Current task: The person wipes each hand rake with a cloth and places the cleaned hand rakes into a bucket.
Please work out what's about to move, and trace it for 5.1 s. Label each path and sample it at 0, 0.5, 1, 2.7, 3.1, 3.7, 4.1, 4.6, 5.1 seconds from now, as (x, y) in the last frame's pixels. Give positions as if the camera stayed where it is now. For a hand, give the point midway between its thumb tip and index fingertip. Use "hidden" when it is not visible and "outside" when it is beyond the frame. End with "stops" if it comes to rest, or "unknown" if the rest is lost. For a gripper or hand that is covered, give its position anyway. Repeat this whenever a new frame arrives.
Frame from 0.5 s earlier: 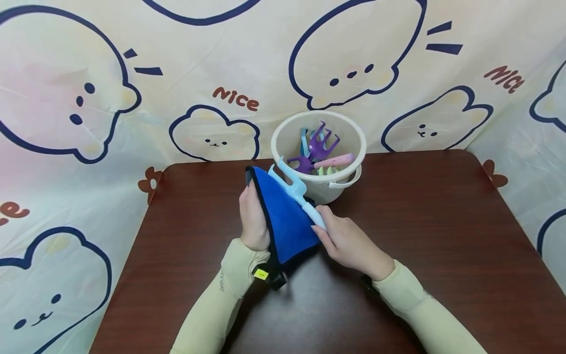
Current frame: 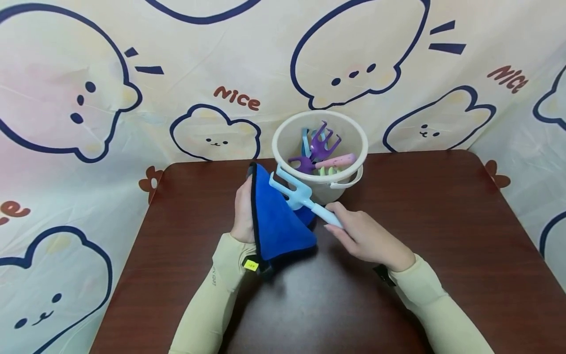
light blue hand rake: (306, 201) (311, 199) (314, 204) (316, 205) (314, 204) (310, 216) (306, 225) (337, 192) (333, 176)
blue and dark grey cloth: (272, 219) (259, 213) (263, 206) hidden (265, 204) (274, 221) (269, 228) (279, 226) (289, 223)
right hand: (319, 223) (323, 219) (316, 220) (333, 227) (331, 223) (325, 232) (326, 237) (349, 214) (337, 205)

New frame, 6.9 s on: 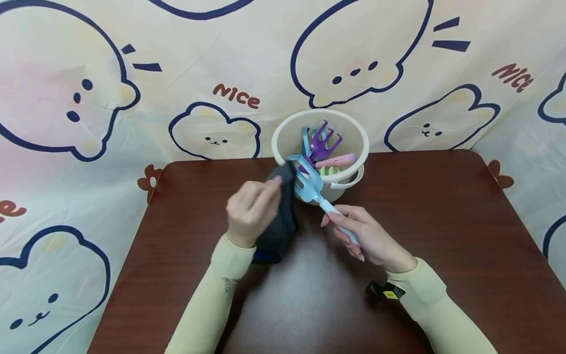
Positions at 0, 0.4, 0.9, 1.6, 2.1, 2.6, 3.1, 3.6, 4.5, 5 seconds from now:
light blue hand rake: (319, 199) (316, 203) (313, 205) (335, 184) (322, 200) (329, 193) (332, 187) (327, 191) (343, 184) (352, 179)
blue and dark grey cloth: (279, 218) (295, 218) (287, 219) (276, 217) (289, 219) (280, 217) (315, 233) (317, 239) (316, 226) (338, 233)
left hand: (275, 183) (303, 197) (283, 184) (270, 178) (285, 183) (265, 177) (303, 194) (319, 201) (308, 191) (320, 200)
right hand: (321, 221) (320, 224) (319, 227) (337, 211) (327, 222) (333, 214) (331, 213) (320, 218) (335, 209) (341, 204)

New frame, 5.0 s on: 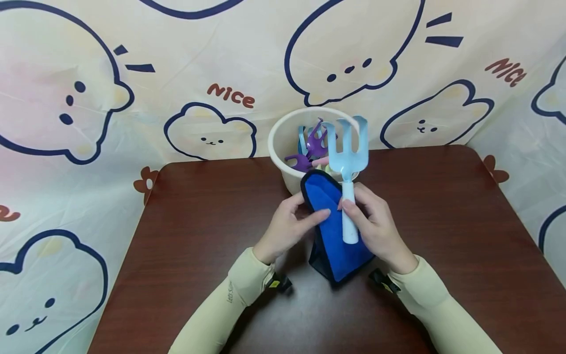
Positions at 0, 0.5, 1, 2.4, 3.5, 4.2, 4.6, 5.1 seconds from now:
light blue hand rake: (348, 177) (366, 165) (328, 180) (350, 218) (390, 194) (400, 162) (349, 127) (314, 140)
blue and dark grey cloth: (334, 231) (319, 214) (330, 233) (337, 256) (333, 261) (323, 258) (318, 255) (315, 251)
left hand: (316, 198) (290, 200) (322, 203) (340, 231) (322, 236) (312, 225) (303, 221) (294, 217)
right hand: (337, 202) (350, 190) (328, 204) (357, 192) (412, 167) (428, 142) (370, 114) (331, 127)

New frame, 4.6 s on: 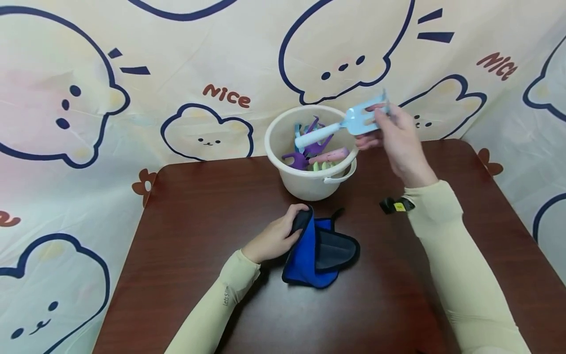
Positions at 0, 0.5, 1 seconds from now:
light blue hand rake: (343, 125) (310, 138) hidden
right hand: (364, 111) (326, 125) unknown

